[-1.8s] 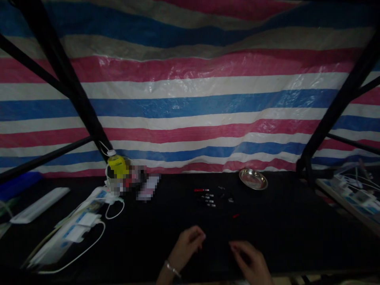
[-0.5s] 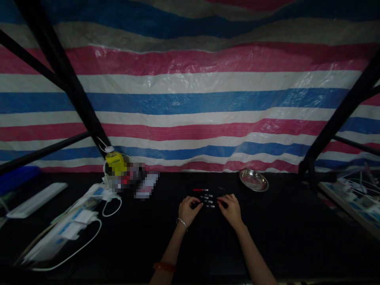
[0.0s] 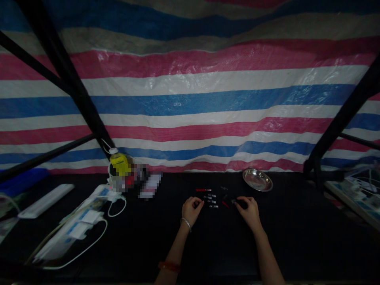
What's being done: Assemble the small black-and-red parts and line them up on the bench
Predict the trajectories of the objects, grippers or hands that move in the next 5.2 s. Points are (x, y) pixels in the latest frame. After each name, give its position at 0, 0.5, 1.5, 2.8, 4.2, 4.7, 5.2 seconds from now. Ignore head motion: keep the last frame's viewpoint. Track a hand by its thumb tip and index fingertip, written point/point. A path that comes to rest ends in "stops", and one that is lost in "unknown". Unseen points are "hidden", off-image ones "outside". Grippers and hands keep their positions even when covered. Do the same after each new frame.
black pen cap: (234, 202) (227, 198) (233, 197) (208, 197) (208, 199) hidden hidden
left hand: (202, 201)/(202, 204) (209, 206)/(208, 195) (205, 197)/(206, 196) (205, 196)/(205, 196) (207, 199)/(207, 199) (211, 204)/(208, 200) (212, 207)/(212, 204)
right hand: (236, 202)/(237, 198) (230, 201)/(229, 200) (233, 197)/(234, 194) (209, 196)/(209, 195) (207, 197)/(207, 196) (216, 194)/(217, 192) (221, 194)/(222, 190)

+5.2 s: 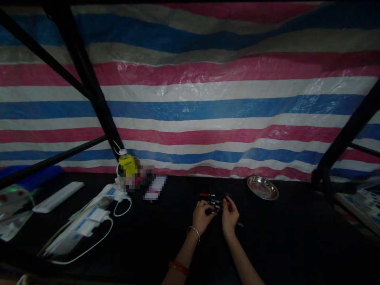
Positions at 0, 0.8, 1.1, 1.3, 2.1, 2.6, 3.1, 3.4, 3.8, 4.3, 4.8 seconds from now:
black pen with white label: (213, 208) (212, 204) (212, 202) (212, 201) (211, 198) (212, 210) (211, 212) stops
left hand: (216, 213)/(216, 210) (213, 206)/(212, 204) (212, 205)/(211, 202) (212, 203)/(211, 200) (203, 198)/(204, 209) (201, 204)/(202, 210) (200, 205)/(201, 211) (199, 205)/(200, 212) (194, 200)/(198, 208) (193, 199)/(196, 209) (200, 201)/(202, 202)
right hand: (225, 200)/(226, 196) (223, 199)/(224, 196) (217, 202)/(217, 195) (218, 203)/(218, 196) (220, 199)/(220, 197) (218, 212)/(217, 209) (218, 214)/(216, 211) (219, 212)/(217, 209) (236, 209)/(237, 205) (239, 218)/(239, 214) (239, 216)/(237, 211)

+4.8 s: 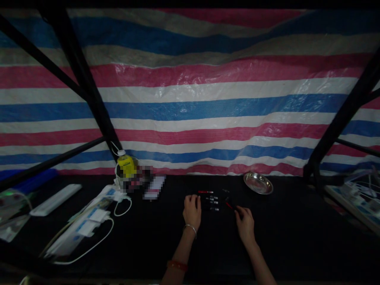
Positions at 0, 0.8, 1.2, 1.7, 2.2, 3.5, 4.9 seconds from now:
black pen cap: (226, 198) (226, 200) (225, 201) (221, 205) (220, 207) (221, 199) hidden
left hand: (199, 198)/(201, 199) (222, 201)/(228, 201) (221, 206)/(225, 199) (217, 215)/(223, 209) (216, 212)/(220, 209) (201, 204)/(200, 198) (194, 202)/(196, 196)
right hand: (236, 210)/(235, 206) (241, 215)/(239, 214) (234, 203)/(234, 200) (223, 206)/(224, 201) (222, 207)/(223, 202) (221, 201)/(221, 196) (213, 207)/(210, 201)

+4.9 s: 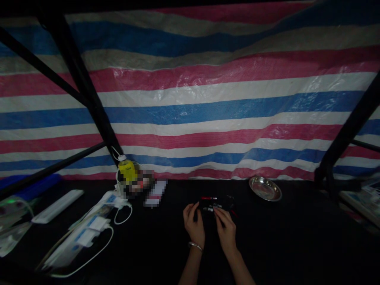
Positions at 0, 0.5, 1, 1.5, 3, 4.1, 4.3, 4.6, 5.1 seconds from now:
black pen with white label: (207, 209) (212, 207) (215, 207) (215, 207) (215, 213) hidden hidden hidden hidden
left hand: (197, 210)/(198, 203) (207, 211)/(209, 207) (210, 213)/(213, 208) (205, 208)/(209, 207) (205, 213)/(208, 211) (228, 204)/(234, 204) (229, 205)/(234, 210) (232, 208)/(238, 208) (230, 206)/(235, 206)
right hand: (217, 216)/(213, 209) (220, 218)/(218, 206) (223, 214)/(222, 207) (225, 211)/(225, 207) (222, 209)/(222, 210) (239, 211)/(239, 212) (240, 211)/(240, 213) (239, 211)/(238, 211) (238, 211)/(238, 209)

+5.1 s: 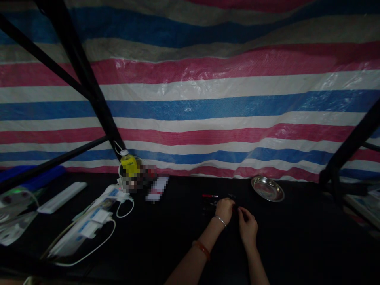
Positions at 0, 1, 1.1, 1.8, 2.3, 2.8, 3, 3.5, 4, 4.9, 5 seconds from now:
black pen cap: (233, 203) (230, 206) (229, 207) (225, 208) (223, 206) (230, 206) (228, 206) (225, 206) hidden hidden hidden
left hand: (231, 204)/(236, 205) (228, 207)/(230, 206) (226, 208)/(228, 207) (224, 207)/(224, 208) (221, 209)/(225, 205) (207, 207)/(204, 199) (206, 210)/(203, 204) (204, 210)/(204, 204) (202, 207)/(202, 202) (202, 210)/(208, 204) (202, 209)/(208, 204)
right hand: (240, 210)/(239, 208) (235, 208)/(232, 206) (233, 208)/(231, 205) (227, 210)/(226, 208) (226, 208)/(225, 206) (230, 206)/(231, 204) (227, 208)/(227, 206) (226, 207)/(226, 205) (217, 203)/(217, 198) (229, 203)/(230, 195) (228, 204)/(230, 194)

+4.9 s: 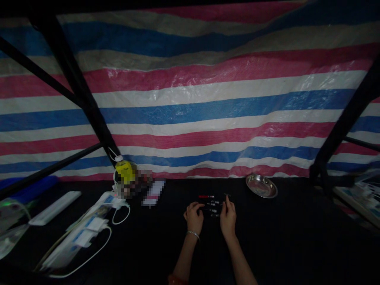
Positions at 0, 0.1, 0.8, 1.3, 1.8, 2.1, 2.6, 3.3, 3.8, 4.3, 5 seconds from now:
left hand: (199, 212)/(204, 206) (199, 211)/(204, 205) (199, 206)/(200, 200) (201, 204)/(203, 200) (205, 205)/(206, 201) (204, 206)/(206, 201) (204, 207)/(206, 201) (207, 205)/(208, 202) (201, 202)/(206, 204) (199, 200)/(202, 204) (199, 200)/(200, 204)
right hand: (224, 203)/(226, 194) (224, 203)/(225, 194) (218, 203)/(218, 196) (222, 204)/(222, 196) (223, 204)/(225, 196) (223, 205)/(224, 196) (222, 204)/(223, 196) (218, 204)/(218, 195) (214, 194)/(213, 190) (216, 204)/(216, 203) (216, 206)/(214, 204)

